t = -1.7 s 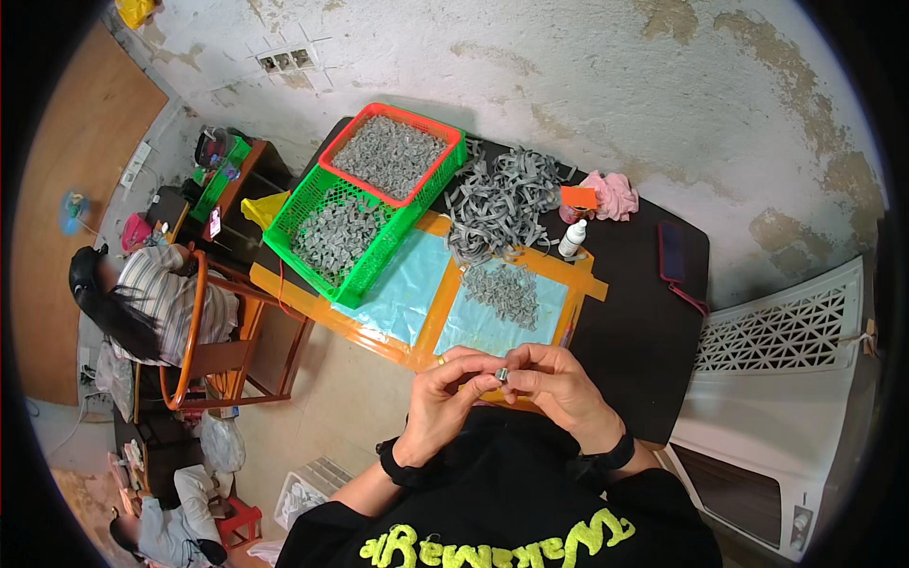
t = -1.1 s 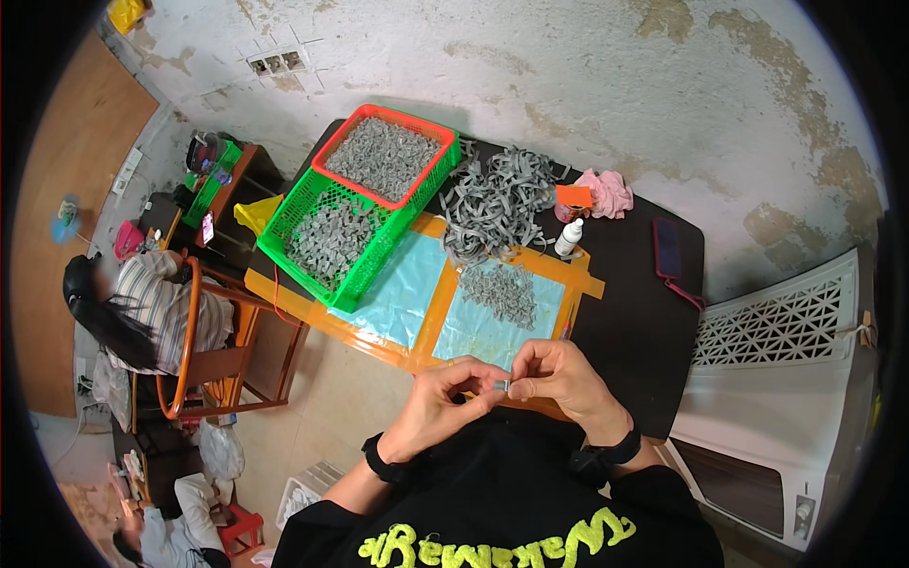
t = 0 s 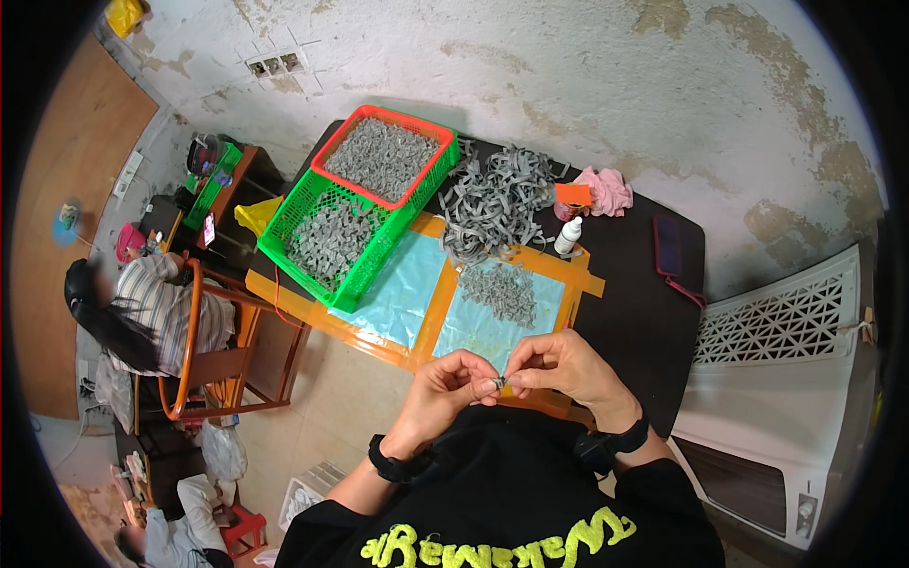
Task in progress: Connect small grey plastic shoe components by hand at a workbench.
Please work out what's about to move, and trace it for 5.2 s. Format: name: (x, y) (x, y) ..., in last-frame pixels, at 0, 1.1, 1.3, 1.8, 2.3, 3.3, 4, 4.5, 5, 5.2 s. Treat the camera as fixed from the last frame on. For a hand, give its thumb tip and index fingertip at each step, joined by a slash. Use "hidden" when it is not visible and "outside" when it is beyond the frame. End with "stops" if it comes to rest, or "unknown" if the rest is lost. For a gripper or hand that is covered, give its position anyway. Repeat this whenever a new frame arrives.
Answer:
small grey plastic strap with buckle: (501, 382) (507, 380) (500, 372) (503, 344) (507, 366) (510, 376) (501, 371) (490, 363) stops
left hand: (492, 383)/(493, 375) (496, 375)/(501, 370) (492, 366)/(494, 368) (489, 348)/(499, 339) (500, 366)/(508, 369) (502, 375)/(510, 368) (490, 375)/(499, 371) (479, 364)/(492, 370) (476, 361)/(479, 352) (479, 368)/(482, 360)
right hand: (516, 379)/(509, 374) (515, 375)/(509, 373) (512, 374)/(509, 373) (504, 358)/(509, 352) (513, 362)/(509, 353) (515, 373)/(517, 369) (503, 366)/(506, 364) (502, 359)/(498, 354) (490, 366)/(494, 358) (495, 365)/(500, 360)

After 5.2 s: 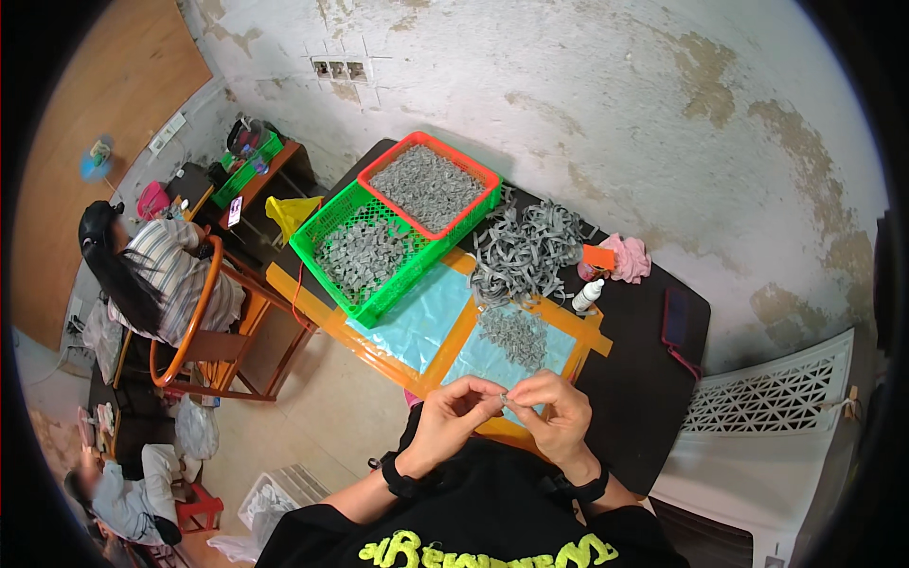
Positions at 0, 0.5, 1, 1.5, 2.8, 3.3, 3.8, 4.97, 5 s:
left hand: (496, 401)/(500, 395) (492, 401)/(498, 395) (487, 385)/(489, 378) (498, 388)/(497, 384) (503, 397)/(498, 392) (501, 404)/(498, 399) (499, 410)/(499, 408) stops

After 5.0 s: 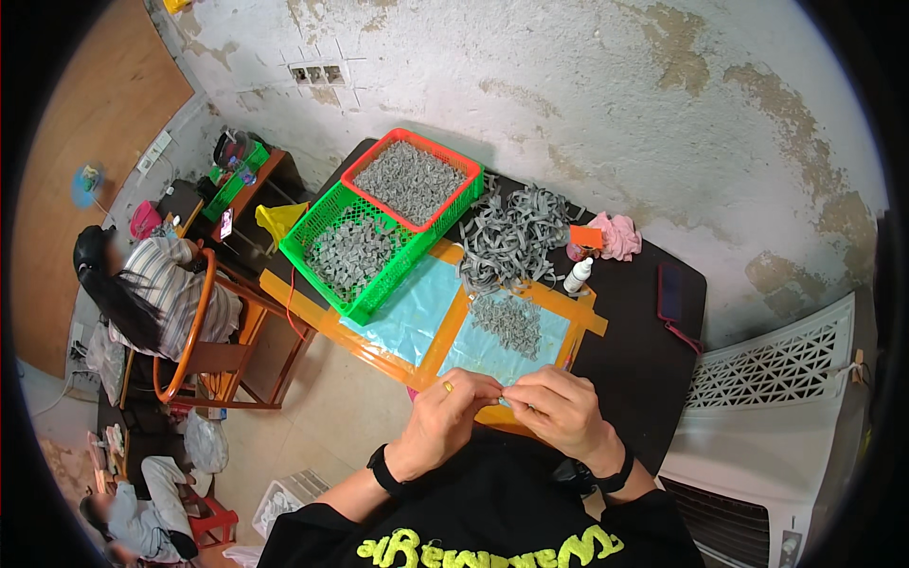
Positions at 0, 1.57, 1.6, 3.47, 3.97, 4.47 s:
left hand: (487, 399)/(490, 392) (480, 375)/(501, 389) (484, 377)/(505, 393) (543, 420)/(545, 415) (549, 451)/(565, 432) (570, 410)/(577, 381)
right hand: (518, 394)/(516, 388) (515, 386)/(511, 386) (514, 386)/(511, 387) (464, 473)/(457, 458) (479, 454)/(475, 434) (545, 379)/(543, 364)

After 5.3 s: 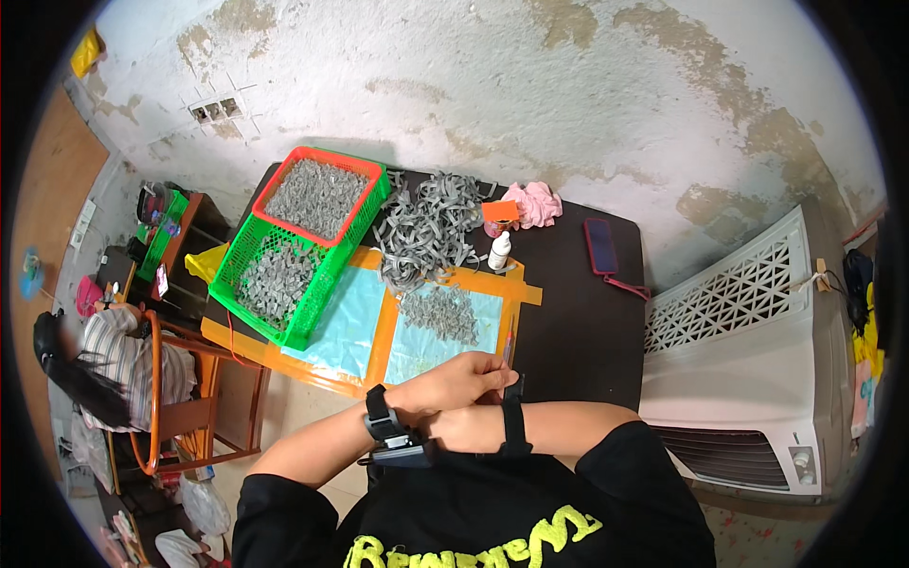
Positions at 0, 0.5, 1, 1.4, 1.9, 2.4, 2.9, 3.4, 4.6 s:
left hand: (514, 373)/(505, 387) (491, 376)/(494, 379) (497, 409)/(511, 393) (491, 450)/(496, 443) (511, 446)/(520, 415) (530, 451)/(541, 414) (544, 447)/(551, 424) (507, 524)/(511, 522) (504, 399)/(496, 337)
right hand: (406, 442)/(416, 435) (411, 519)/(397, 519) (649, 377)/(641, 408) (729, 393)/(722, 414) (703, 416)/(683, 467) (654, 423)/(611, 454) (626, 428)/(579, 460) (611, 480)/(578, 524) (424, 215)/(404, 221)

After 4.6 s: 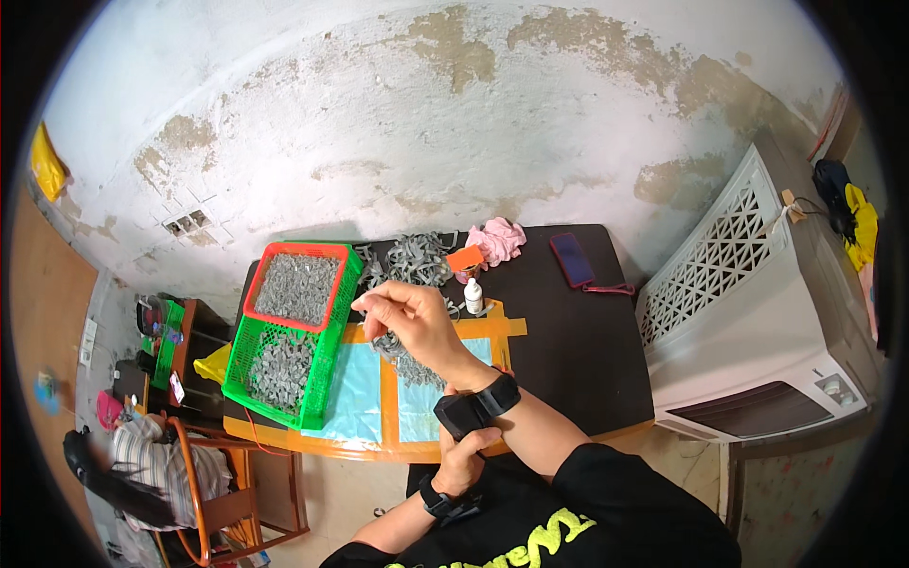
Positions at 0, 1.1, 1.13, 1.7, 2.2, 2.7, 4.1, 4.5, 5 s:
left hand: (494, 434)/(476, 381) (515, 492)/(491, 386) (515, 494)/(489, 385) (541, 461)/(542, 397) (534, 408)/(514, 377) (517, 398)/(508, 380) (507, 397)/(506, 384) (512, 407)/(515, 391) (474, 376)/(475, 367)
right hand: (374, 297)/(361, 305) (521, 300)/(493, 343) (561, 303)/(538, 349) (693, 261)/(705, 278) (432, 280)/(428, 281) (415, 272)/(408, 289) (458, 277)/(451, 291) (455, 277)/(448, 292) (449, 316)/(446, 328)

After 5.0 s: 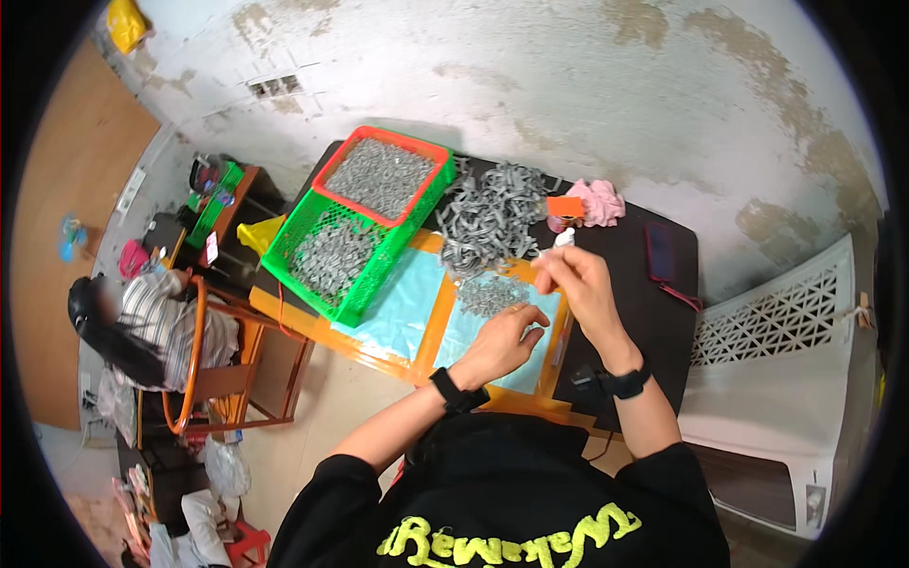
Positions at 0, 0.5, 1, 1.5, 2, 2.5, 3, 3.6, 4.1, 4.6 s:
left hand: (539, 328)/(541, 319) (496, 275)/(503, 274) (482, 261)/(488, 262) (482, 262)/(484, 261) (511, 257)/(514, 254) (530, 252)/(540, 249) (540, 349)/(540, 337) (571, 364)/(564, 355) (570, 392)/(579, 369) (453, 332)/(457, 331)
right hand: (549, 256)/(539, 268) (458, 386)/(472, 360) (451, 371)/(463, 347) (455, 366)/(468, 345) (459, 375)/(469, 339) (502, 350)/(466, 347) (539, 261)/(529, 265) (513, 264)/(515, 263) (548, 241)/(539, 246) (539, 292)/(542, 292)

